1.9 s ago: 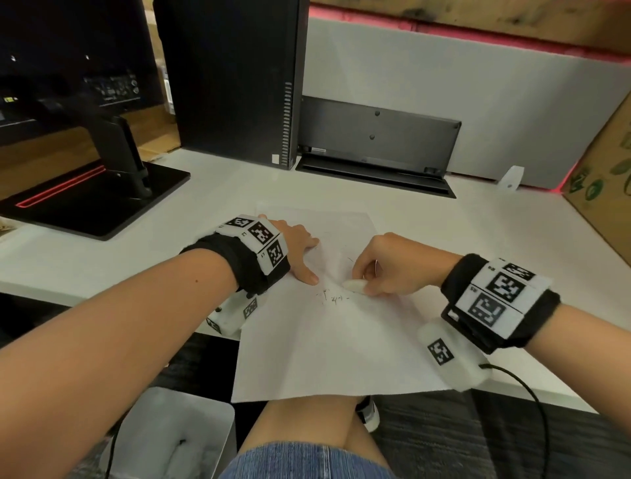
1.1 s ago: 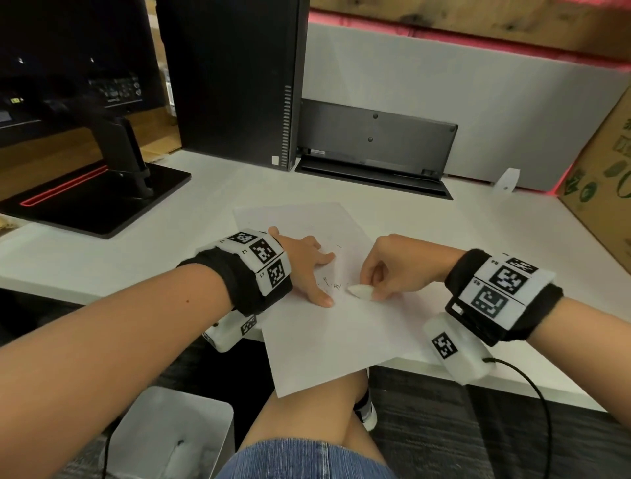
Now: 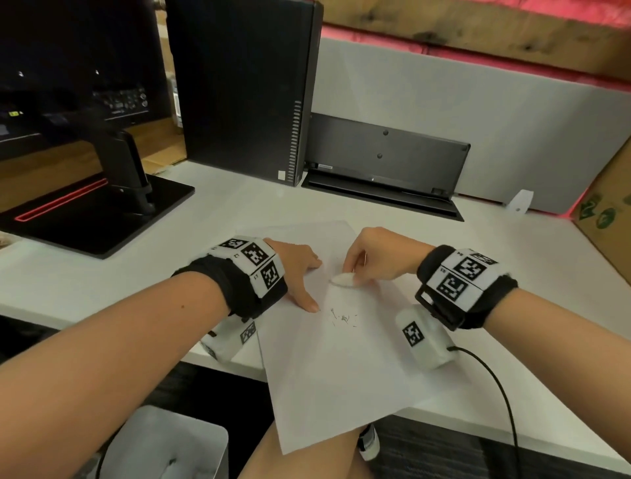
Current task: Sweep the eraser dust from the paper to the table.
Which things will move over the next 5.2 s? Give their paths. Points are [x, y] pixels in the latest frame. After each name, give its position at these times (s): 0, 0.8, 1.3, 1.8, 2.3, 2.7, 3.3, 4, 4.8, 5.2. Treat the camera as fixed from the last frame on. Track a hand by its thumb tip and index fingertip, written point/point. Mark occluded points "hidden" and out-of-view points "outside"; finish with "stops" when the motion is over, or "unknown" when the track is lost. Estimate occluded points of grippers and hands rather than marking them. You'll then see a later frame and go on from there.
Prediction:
small white eraser: [344, 281] [329, 261] [334, 254] [331, 256] [329, 262] [325, 256] [313, 241] [313, 246] [323, 244] [324, 246]
left hand: [319, 303]/[320, 255] [318, 270]/[315, 248] [316, 246]/[324, 236] [317, 230]/[318, 239] [319, 262]/[324, 262] [316, 256]/[311, 250] [304, 234]/[303, 236] [307, 234]/[306, 237] [321, 235]/[317, 234] [318, 234]/[325, 229]
right hand: [343, 278]/[343, 274] [338, 268]/[335, 261] [341, 259]/[339, 255] [340, 259]/[339, 254] [337, 268]/[336, 258] [343, 256]/[333, 256] [333, 256]/[329, 259] [324, 253]/[315, 246] [327, 246]/[332, 260] [332, 250]/[334, 262]

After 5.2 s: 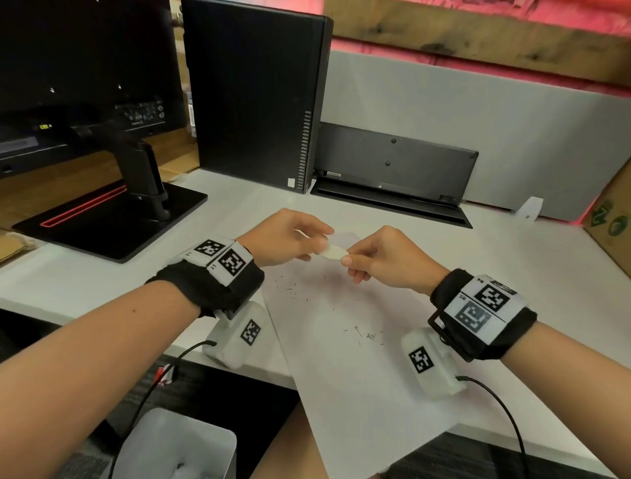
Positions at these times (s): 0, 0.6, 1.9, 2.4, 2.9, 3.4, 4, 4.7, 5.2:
white sheet of paper: [351, 331] [351, 331] [351, 331] [351, 331] [351, 331] [348, 326] [350, 321] [348, 324] [337, 301]
small white eraser: [334, 253] [340, 253] [330, 243] [339, 234] [338, 244] [287, 207] [261, 222] stops
left hand: [328, 241]/[335, 236] [337, 242]/[336, 252] [318, 242]/[326, 238] [318, 228]/[328, 226] [318, 246]/[325, 233] [282, 206]/[277, 205] [260, 223]/[243, 220] [281, 255]/[267, 239] [266, 264]/[255, 240]
right hand: [342, 257]/[343, 269] [343, 255]/[343, 264] [354, 253]/[344, 243] [352, 235]/[348, 234] [350, 242]/[345, 243] [335, 243]/[324, 238] [316, 257]/[306, 255] [342, 245]/[322, 243] [378, 269]/[352, 271]

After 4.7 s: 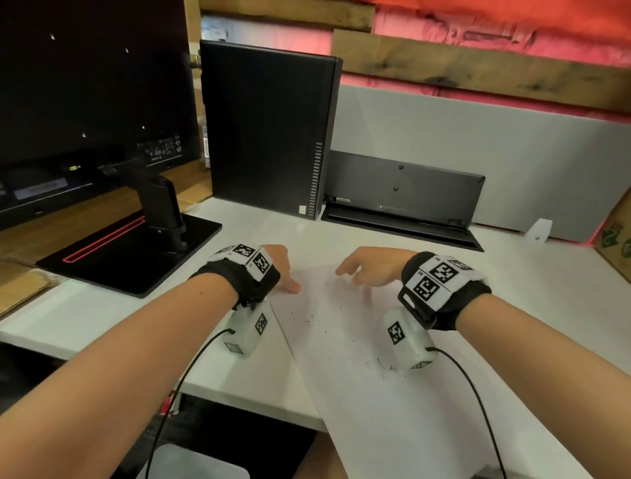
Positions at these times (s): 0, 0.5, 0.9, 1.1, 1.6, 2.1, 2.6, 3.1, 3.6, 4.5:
white sheet of paper: [367, 356] [356, 331] [345, 316] [342, 309] [338, 309] [342, 304] [355, 295] [345, 297] [339, 288] [344, 275]
left hand: [297, 284]/[281, 267] [283, 295]/[271, 270] [279, 273]/[261, 250] [268, 275]/[251, 256] [265, 299]/[250, 276] [280, 273]/[267, 262] [318, 249]/[300, 245] [287, 267]/[268, 251] [262, 267]/[246, 254] [293, 243]/[272, 234]
right hand: [359, 275]/[337, 272] [396, 300]/[369, 300] [370, 291]/[349, 289] [398, 311]/[394, 303] [399, 338]/[428, 330] [410, 324]/[429, 268] [382, 247]/[377, 231] [399, 255]/[402, 234] [418, 283]/[422, 282] [400, 254]/[404, 257]

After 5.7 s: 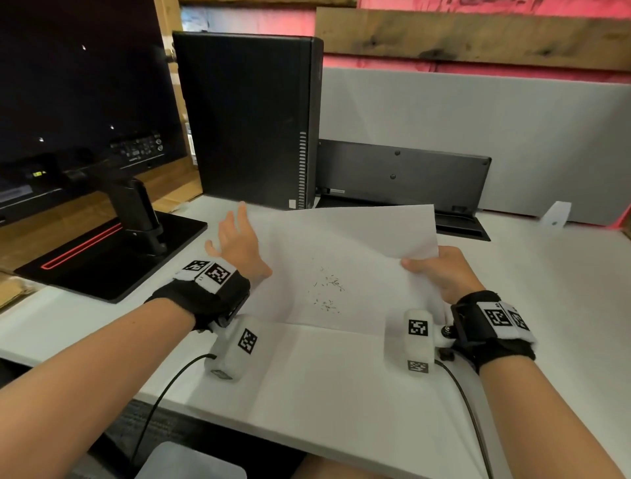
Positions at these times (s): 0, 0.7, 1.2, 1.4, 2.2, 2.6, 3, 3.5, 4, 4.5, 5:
white sheet of paper: [337, 269] [348, 265] [342, 262] [337, 254] [343, 226] [344, 228] [338, 232] [352, 222] [351, 224] [344, 219] [333, 202]
left hand: [269, 270]/[237, 204] [346, 301]/[334, 288] [354, 301]/[341, 319] [349, 272]/[354, 275] [336, 253]/[349, 246] [330, 223]/[322, 183] [337, 213]/[335, 176] [350, 241]/[359, 252] [260, 203]/[215, 186] [270, 221]/[259, 214] [263, 233]/[262, 231]
right hand: [399, 264]/[403, 257] [403, 260]/[406, 251] [403, 251]/[405, 236] [408, 240]/[410, 225] [421, 217]/[424, 203] [419, 217]/[424, 202] [414, 219]/[419, 203] [416, 219]/[421, 205] [428, 216]/[434, 202] [394, 241]/[398, 225] [395, 246]/[394, 232]

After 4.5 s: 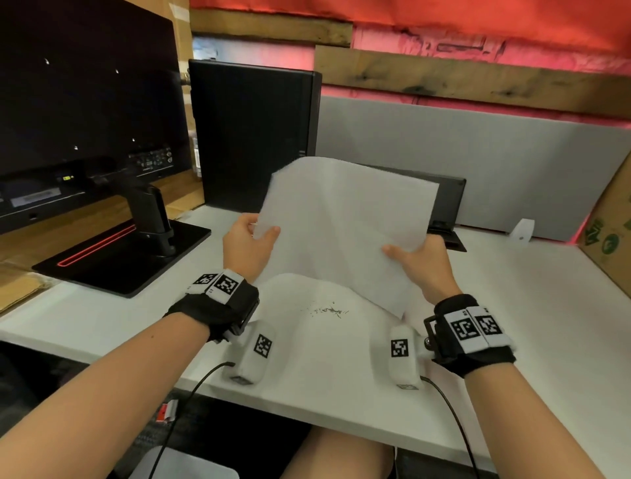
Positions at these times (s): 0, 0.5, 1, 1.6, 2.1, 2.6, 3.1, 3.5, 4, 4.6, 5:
white sheet of paper: [340, 225] [332, 211] [330, 202] [329, 198] [326, 187] [284, 160] [280, 184] [285, 192] [293, 204] [289, 201] [286, 198]
left hand: [276, 226]/[265, 220] [269, 236]/[268, 234] [253, 222]/[247, 211] [249, 210]/[259, 194] [253, 222]/[255, 203] [248, 226]/[239, 208] [249, 229]/[244, 212] [252, 233]/[250, 216] [261, 239]/[259, 220] [257, 235]/[255, 217] [254, 234]/[252, 216]
right hand: [384, 244]/[387, 232] [384, 249]/[384, 238] [396, 239]/[395, 226] [407, 221]/[399, 213] [399, 225]/[405, 201] [388, 229]/[384, 233] [320, 278]/[327, 273] [322, 267]/[330, 276] [331, 275]/[341, 287] [312, 288]/[316, 305] [302, 265]/[314, 270]

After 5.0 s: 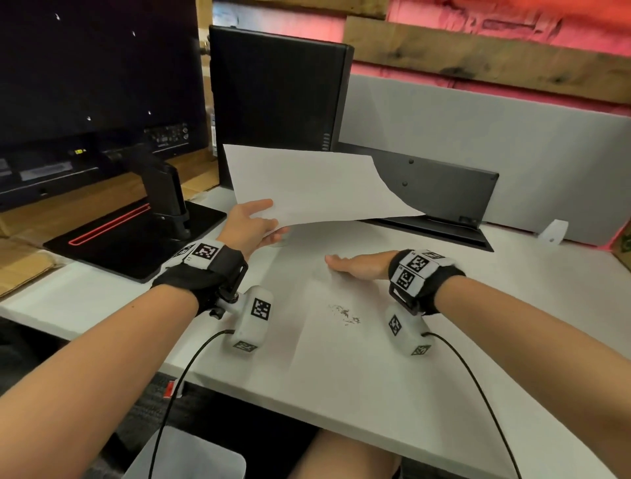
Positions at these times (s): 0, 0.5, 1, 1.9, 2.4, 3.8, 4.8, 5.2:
white sheet of paper: [311, 186] [312, 189] [316, 193] [302, 180] [300, 188] [281, 188] [282, 196] [285, 199]
left hand: [275, 223]/[273, 203] [275, 223]/[272, 204] [276, 227]/[276, 208] [259, 215]/[256, 197] [260, 222]/[256, 204] [241, 223]/[238, 205] [242, 230]/[239, 211] [242, 231]/[239, 212]
right hand: [324, 258]/[334, 263] [332, 247]/[328, 266] [334, 247]/[324, 273] [296, 268]/[289, 278] [300, 242]/[303, 251] [269, 249]/[265, 269] [287, 260]/[284, 291] [277, 286]/[274, 309]

